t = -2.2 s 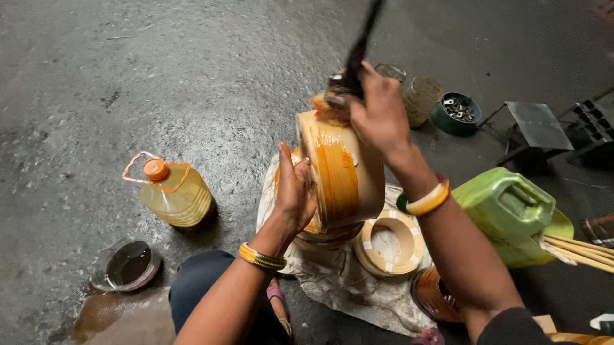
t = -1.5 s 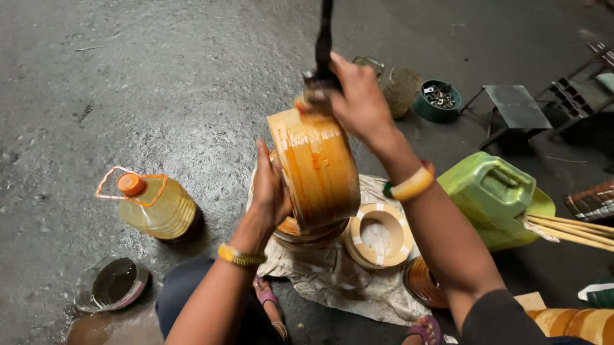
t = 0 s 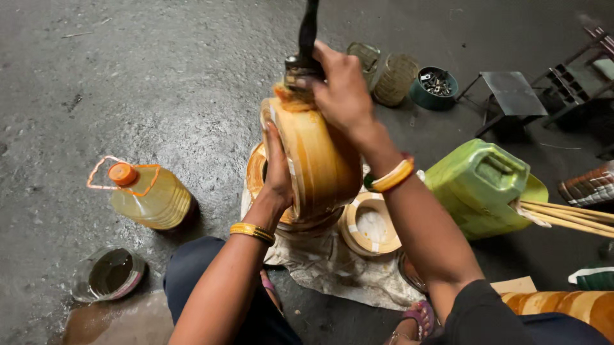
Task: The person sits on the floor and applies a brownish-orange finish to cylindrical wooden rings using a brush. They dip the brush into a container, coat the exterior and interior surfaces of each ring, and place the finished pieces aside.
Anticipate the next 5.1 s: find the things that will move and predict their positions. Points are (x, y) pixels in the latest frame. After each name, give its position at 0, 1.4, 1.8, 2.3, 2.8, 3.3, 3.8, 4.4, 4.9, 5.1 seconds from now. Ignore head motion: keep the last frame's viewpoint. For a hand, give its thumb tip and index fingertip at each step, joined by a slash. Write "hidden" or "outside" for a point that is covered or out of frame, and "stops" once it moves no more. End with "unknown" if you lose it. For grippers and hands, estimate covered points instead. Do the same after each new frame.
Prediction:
black-handled paintbrush: (303, 59) (359, 85) (365, 245) (329, 85) (360, 82) (336, 247) (378, 186) (320, 60) (522, 215) (464, 248)
taped cylindrical wooden ring: (313, 158) (309, 160) (309, 157) (308, 160) (312, 157) (313, 159) (312, 160) (317, 166) (305, 137) (315, 153)
left hand: (266, 127)/(312, 120) (266, 130)/(315, 125) (268, 129)/(313, 125) (257, 112)/(314, 108) (274, 136)/(317, 130) (264, 135)/(308, 123) (266, 131)/(311, 122) (275, 133)/(316, 127) (294, 150)/(326, 146) (313, 159)/(343, 158)
right hand: (302, 78)/(306, 47) (340, 101)/(338, 84) (351, 221)/(341, 216) (316, 105)/(318, 90) (342, 101)/(360, 72) (344, 236)/(325, 224) (363, 165)/(353, 161) (314, 85)/(314, 74) (505, 214)/(515, 215) (453, 242)/(467, 240)

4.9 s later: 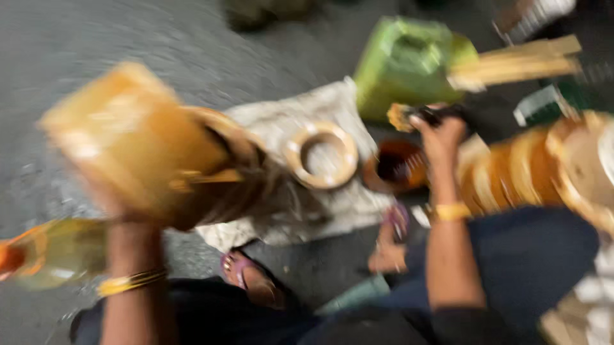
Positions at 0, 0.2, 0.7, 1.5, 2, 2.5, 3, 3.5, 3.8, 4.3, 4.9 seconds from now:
black-handled paintbrush: (427, 115) (397, 159) (419, 166) (116, 194) (22, 103) (220, 275) (86, 74) (80, 81) (194, 306) (75, 137) (249, 83)
taped cylindrical wooden ring: (134, 149) (156, 164) (166, 142) (146, 169) (159, 167) (151, 175) (176, 162) (150, 169) (151, 172) (142, 178) (189, 175)
left hand: (125, 174)/(175, 143) (159, 173)/(206, 147) (170, 158)/(218, 137) (28, 174)/(100, 126) (58, 166)/(101, 128) (52, 171)/(101, 134) (42, 133)/(109, 96) (64, 180)/(136, 136) (66, 178)/(136, 138) (38, 184)/(104, 140) (90, 192)/(104, 163)
right hand: (411, 120)/(421, 116) (385, 157)/(397, 149) (409, 173)/(414, 172) (94, 182)/(82, 185) (53, 153)/(33, 134) (201, 247)/(191, 250) (105, 115)/(101, 93) (94, 127)/(59, 109) (174, 281)/(166, 280) (72, 143)/(53, 132) (222, 103)/(220, 86)

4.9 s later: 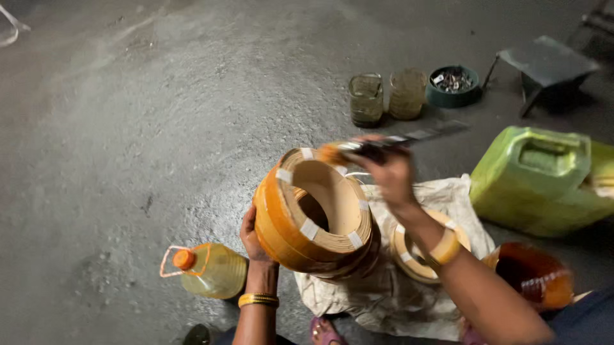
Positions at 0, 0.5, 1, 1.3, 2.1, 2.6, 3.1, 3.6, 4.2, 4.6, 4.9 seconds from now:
black-handled paintbrush: (379, 146) (367, 217) (358, 138) (369, 150) (402, 196) (523, 255) (496, 257) (505, 196) (286, 129) (322, 219) (344, 146)
taped cylindrical wooden ring: (313, 211) (306, 213) (307, 209) (303, 212) (310, 212) (322, 187) (305, 201) (312, 194) stops
left hand: (252, 209)/(264, 191) (241, 212)/(256, 197) (237, 212)/(252, 201) (238, 215)/(254, 200) (239, 212)/(256, 201) (326, 224)/(307, 193) (352, 243)/(336, 210) (222, 180)/(216, 170) (212, 190)/(199, 184) (208, 193)/(193, 187) (216, 190)/(202, 183)
right hand: (357, 157)/(358, 146) (360, 229)/(350, 234) (346, 155)/(339, 150) (360, 165)/(358, 155) (379, 202)/(381, 195) (508, 250)/(529, 258) (491, 270)/(506, 266) (507, 188)/(504, 173) (289, 144)/(294, 135) (328, 224)/(309, 226) (352, 148)/(338, 146)

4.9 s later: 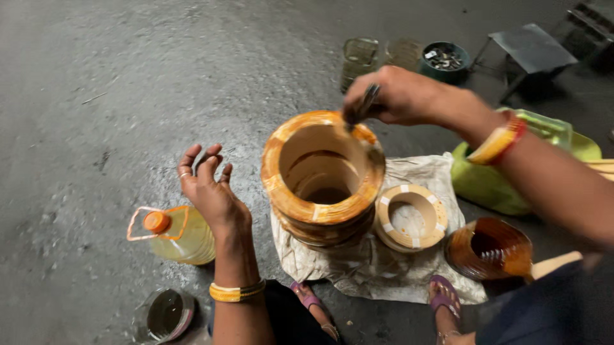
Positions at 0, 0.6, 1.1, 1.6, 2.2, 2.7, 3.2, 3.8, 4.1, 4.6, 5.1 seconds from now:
black-handled paintbrush: (359, 117) (420, 205) (375, 246) (383, 238) (445, 244) (464, 265) (455, 282) (496, 264) (577, 251) outside (599, 263)
taped cylindrical wooden ring: (322, 169) (322, 169) (322, 169) (312, 157) (307, 153) (460, 188) (407, 197) (387, 200) stops
taped cylindrical wooden ring: (410, 218) (410, 218) (397, 217) (399, 207) (420, 264) (447, 286) (431, 267) (444, 261) (486, 251) (517, 250) (501, 255)
left hand: (212, 158)/(195, 148) (281, 163)/(258, 140) (358, 190)/(360, 162) (364, 196)/(342, 156) (356, 179)/(332, 173) (448, 161)/(437, 175) (420, 221)/(411, 217) (394, 232)/(401, 218) (419, 272)/(421, 272) (389, 245)/(396, 235) (394, 259)/(399, 251)
right hand: (367, 120)/(352, 117) (415, 219)/(407, 204) (385, 258)/(386, 249) (388, 244)/(390, 237) (438, 249)/(427, 241) (455, 277)/(446, 270) (451, 294)/(435, 286) (504, 277)/(480, 261) (575, 280)/(535, 249) outside/(588, 247) (593, 269)/(565, 256)

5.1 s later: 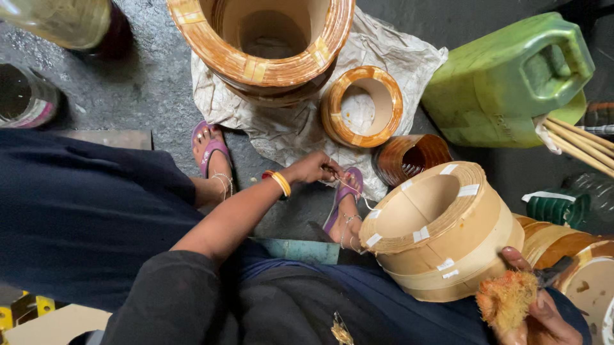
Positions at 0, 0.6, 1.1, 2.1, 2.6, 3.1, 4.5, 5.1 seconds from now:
black-handled paintbrush: (530, 286) (515, 290) (501, 288) (487, 283) (482, 282) (497, 307) (502, 187) (456, 181)
taped cylindrical wooden ring: (261, 19) (261, 19) (261, 19) (258, 20) (419, 80) (402, 96) (490, 29) (490, 29)
taped cylindrical wooden ring: (442, 231) (436, 232) (428, 230) (419, 231) (412, 235) (422, 247) (498, 95) (450, 104)
left hand: (332, 180)/(342, 174) (347, 174)/(356, 167) (356, 168)/(351, 162) (292, 108)/(307, 76) (424, 93)/(397, 69) (384, 150)/(384, 144) (503, 78)/(497, 62) (438, 53)/(435, 69)
right hand: (524, 291)/(500, 261) (512, 291)/(489, 258) (506, 296)/(481, 262) (495, 298)/(467, 254) (487, 295)/(463, 256) (489, 312)/(474, 275) (502, 184)/(504, 179) (453, 173)/(459, 173)

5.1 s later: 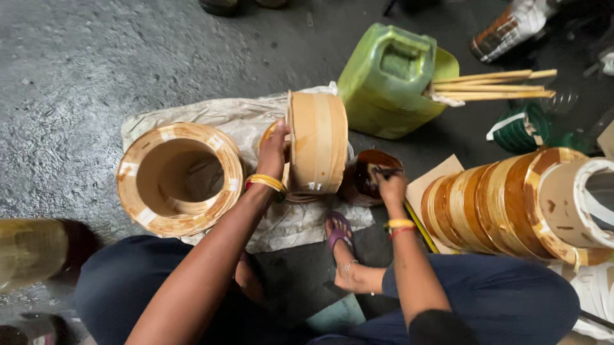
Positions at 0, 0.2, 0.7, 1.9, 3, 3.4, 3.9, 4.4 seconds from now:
black-handled paintbrush: (382, 173) (405, 184) (337, 162) (313, 179) (339, 86) (334, 219) (319, 198) (313, 80)
taped cylindrical wooden ring: (318, 143) (316, 146) (307, 161) (305, 150) (309, 152) (309, 146) (311, 155) (308, 160)
left hand: (278, 120)/(291, 123) (253, 114)/(272, 118) (264, 125)/(267, 121) (258, 131)/(255, 119) (281, 108)/(306, 119) (291, 122)/(307, 124) (262, 126)/(297, 141) (263, 125)/(292, 138)
right hand: (376, 170)/(380, 166) (401, 179)/(400, 176) (336, 164)/(332, 153) (309, 175)/(297, 167) (330, 99)/(343, 93) (336, 213)/(324, 203) (317, 186)/(310, 173) (308, 89)/(314, 80)

